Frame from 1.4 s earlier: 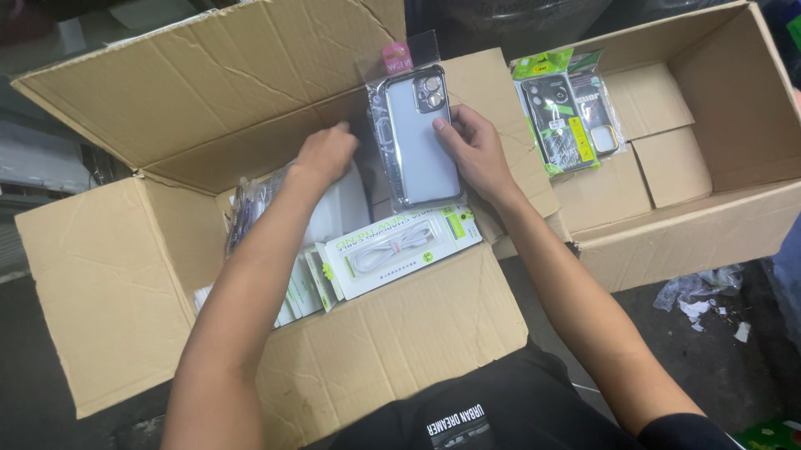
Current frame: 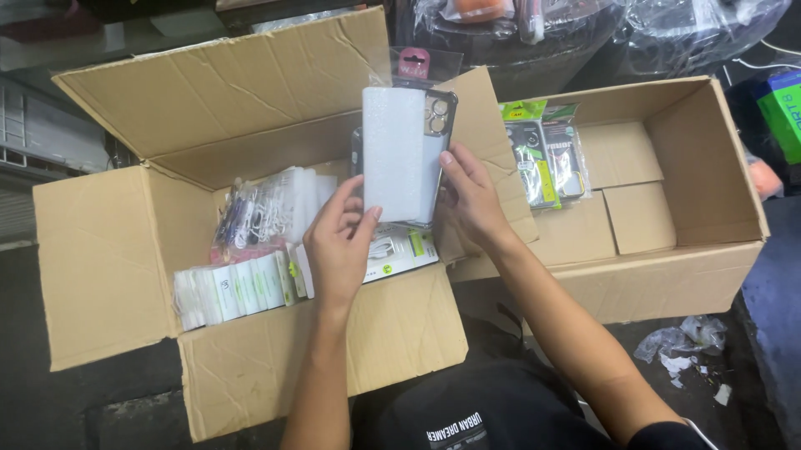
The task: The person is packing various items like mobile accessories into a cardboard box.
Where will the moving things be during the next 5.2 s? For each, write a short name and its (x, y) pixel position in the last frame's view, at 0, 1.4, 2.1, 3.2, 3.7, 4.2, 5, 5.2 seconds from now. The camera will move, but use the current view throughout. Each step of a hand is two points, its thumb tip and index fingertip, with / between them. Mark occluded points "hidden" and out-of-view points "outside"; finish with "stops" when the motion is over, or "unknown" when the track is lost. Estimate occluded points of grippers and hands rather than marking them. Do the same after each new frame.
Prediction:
purple phone case with black rim: (423, 153) (467, 183) (478, 174) (434, 170) (451, 203) stops
clear plastic sleeve with red NEW tag: (411, 135) (442, 156) (470, 142) (559, 117) (565, 120) (536, 125) (536, 137) (538, 135)
white foam insert: (394, 154) (467, 183) (478, 174) (434, 170) (451, 203) stops
left hand: (377, 211)/(361, 179) (441, 196)/(423, 176) (433, 180)/(414, 157) (416, 199)/(398, 188) (432, 219)/(411, 211) (420, 213)/(412, 210) (465, 206)/(444, 198) (447, 204)/(437, 197)
right hand: (446, 157)/(429, 144) (485, 188)/(473, 163) (499, 168)/(489, 151) (565, 136)/(561, 134) (573, 138)/(568, 136) (547, 151)/(541, 145) (543, 159)/(537, 155) (544, 159)/(538, 155)

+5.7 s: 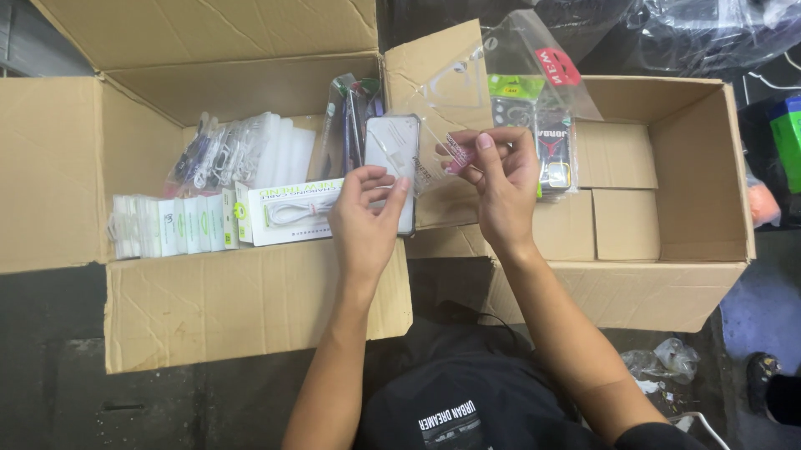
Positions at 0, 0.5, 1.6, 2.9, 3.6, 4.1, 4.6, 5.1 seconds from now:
clear plastic sleeve with red NEW tag: (476, 115) (459, 128) (431, 168) (428, 166) (426, 153) (429, 168) (435, 173) (450, 156)
left hand: (402, 181)/(383, 171) (369, 180)/(370, 179) (359, 194)/(359, 194) (385, 219)/(383, 200) (344, 182)/(336, 169) (370, 179)/(372, 179) (364, 169)/(351, 148) (377, 182)/(355, 157)
right hand: (488, 136)/(483, 136) (462, 157)/(446, 182) (433, 209)/(403, 121) (442, 204)/(417, 124) (428, 189)/(424, 108) (425, 207)/(419, 127) (433, 209)/(410, 135) (448, 192)/(429, 118)

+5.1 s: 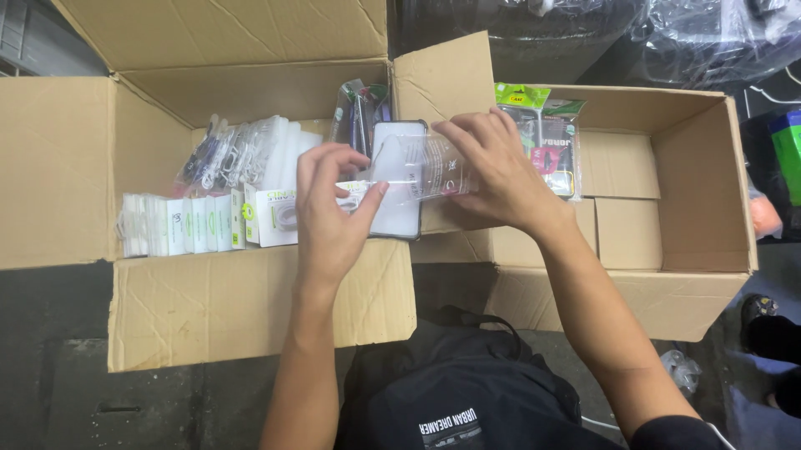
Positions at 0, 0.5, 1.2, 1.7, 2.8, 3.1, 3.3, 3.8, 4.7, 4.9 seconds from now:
purple phone case with black rim: (398, 179) (398, 179) (399, 171) (269, 165) (297, 156) (288, 156) (305, 165) (302, 164) (299, 125) (305, 119)
clear plastic sleeve with red NEW tag: (457, 162) (453, 157) (459, 156) (456, 166) (451, 184) (450, 177) (451, 176) (446, 183) (421, 163) (416, 156)
white foam insert: (398, 179) (398, 179) (399, 171) (269, 165) (297, 156) (288, 156) (305, 165) (302, 164) (299, 125) (305, 119)
left hand: (384, 188)/(363, 162) (374, 190)/(351, 157) (391, 172)/(364, 131) (262, 187)/(223, 161) (294, 178)/(263, 161) (294, 185)/(260, 165) (311, 195)/(263, 171) (304, 189)/(266, 169) (295, 157)/(223, 127) (281, 150)/(235, 123)
right hand: (453, 198)/(437, 125) (456, 190)/(443, 118) (454, 192)/(453, 118) (446, 203)/(439, 128) (436, 218)/(423, 145) (432, 216)/(430, 137) (430, 215)/(434, 130) (430, 220)/(427, 135) (374, 196)/(387, 110) (372, 187)/(387, 101)

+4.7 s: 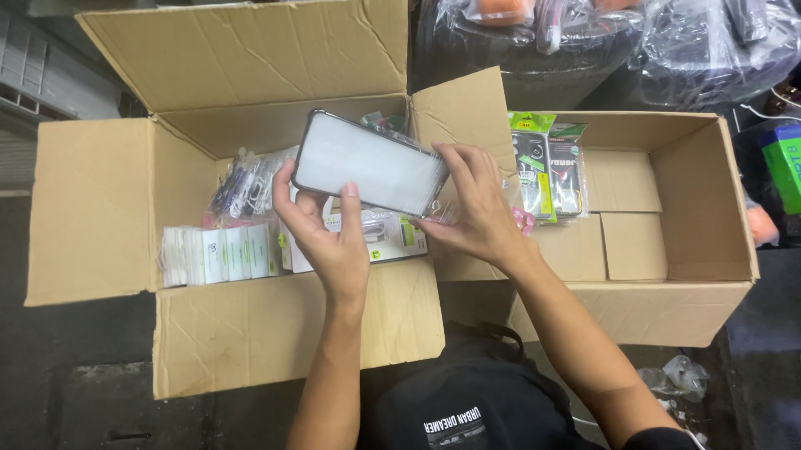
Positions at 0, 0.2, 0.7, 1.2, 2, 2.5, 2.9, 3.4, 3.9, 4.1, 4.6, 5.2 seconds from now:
purple phone case with black rim: (369, 164) (376, 159) (412, 165) (433, 169) (424, 174) (399, 187) (412, 199) (394, 218) (395, 213) (409, 226) (410, 231) (400, 209)
clear plastic sleeve with red NEW tag: (466, 191) (461, 185) (447, 177) (440, 173) (424, 171) (399, 190) (412, 208) (395, 232) (395, 227) (409, 242) (412, 247) (401, 218)
white foam insert: (369, 164) (376, 159) (408, 165) (424, 168) (417, 176) (399, 187) (412, 199) (394, 218) (395, 213) (409, 226) (410, 231) (400, 209)
left hand: (350, 188)/(290, 164) (339, 183)/(299, 159) (362, 180)/(342, 159) (382, 190)/(374, 172) (371, 173)/(367, 168) (352, 147)/(353, 144) (392, 152)/(382, 120) (374, 162)/(383, 143) (376, 153)/(381, 142) (378, 163)/(389, 154) (376, 175)/(387, 165) (409, 173)/(382, 133)
right hand: (418, 221)/(437, 145) (417, 213)/(437, 136) (412, 205)/(430, 129) (408, 206)/(421, 123) (389, 205)/(398, 146) (396, 183)/(434, 91) (440, 132)/(444, 118) (431, 160)/(421, 148) (427, 162)/(419, 154) (439, 165)/(426, 156) (424, 178)/(415, 164) (424, 168)/(419, 155)

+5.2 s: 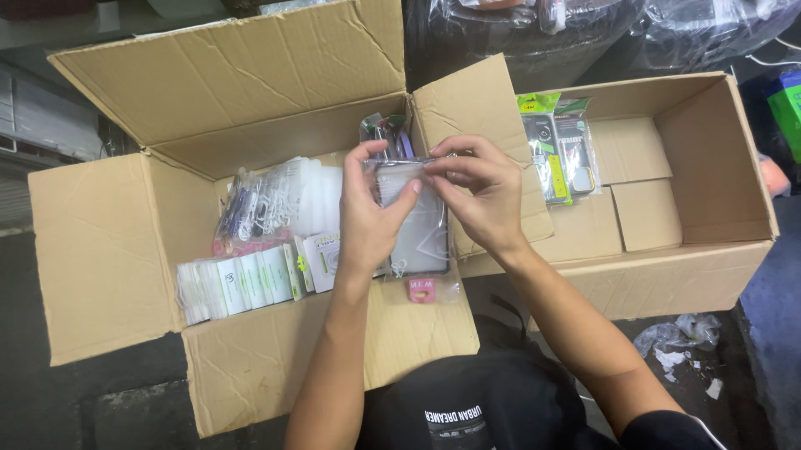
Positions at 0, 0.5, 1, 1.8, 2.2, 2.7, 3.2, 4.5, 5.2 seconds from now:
purple phone case with black rim: (413, 221) (409, 225) (418, 192) (413, 152) (443, 133) (560, 114) (580, 128) (569, 142) (565, 137)
clear plastic sleeve with red NEW tag: (414, 230) (409, 235) (414, 199) (408, 151) (437, 119) (559, 100) (579, 120) (569, 135) (567, 130)
white foam insert: (413, 221) (409, 225) (418, 192) hidden hidden hidden hidden hidden hidden
left hand: (418, 183)/(385, 144) (415, 179)/(403, 156) (409, 186)/(397, 158) (388, 190)/(402, 170) (451, 197)/(434, 159) (556, 180)/(535, 138) (573, 184)/(563, 150) (546, 190)/(545, 150) (551, 194)/(545, 148)
right hand: (433, 177)/(428, 165) (427, 171)/(423, 159) (451, 147)/(453, 131) (448, 205)/(447, 197) (482, 227)/(490, 177) (584, 169)/(580, 148) (597, 166)/(595, 150) (583, 171)/(605, 134) (551, 167)/(552, 130)

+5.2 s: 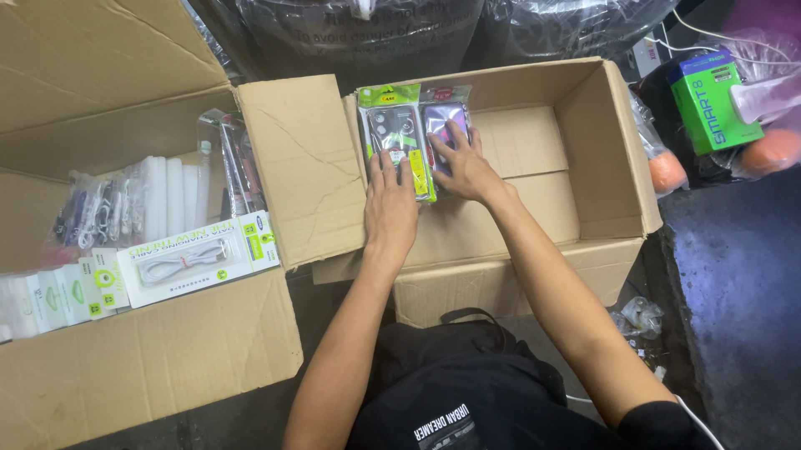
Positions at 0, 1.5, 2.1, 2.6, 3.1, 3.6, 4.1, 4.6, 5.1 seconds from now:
purple phone case with black rim: (447, 141) (434, 154) stops
clear plastic sleeve with red NEW tag: (447, 134) (432, 146) stops
dark blue phone case in green-topped bag: (215, 169) (215, 169) (215, 169) (223, 182) (222, 184) (221, 187) (185, 185) (155, 168) (81, 165)
black phone case in printed clear bag: (234, 167) (234, 167) (234, 167) (234, 167) (237, 175) (234, 177) (223, 181) (235, 167) (218, 172)
left hand: (416, 205)/(401, 158) (158, 160)/(163, 151) (232, 190)/(222, 196) (249, 182)/(237, 181) (253, 182)/(239, 193) (232, 183)/(234, 189) (187, 177)/(188, 171) (164, 170)/(166, 163) (97, 164)/(89, 160)
right hand: (434, 174)/(432, 135) (256, 214)/(256, 203) (230, 207)/(225, 197) (226, 233)/(227, 225) (213, 252)/(205, 247) (203, 252)/(190, 245) (200, 231)/(195, 216) (214, 210)/(239, 208) (178, 215)/(191, 206)

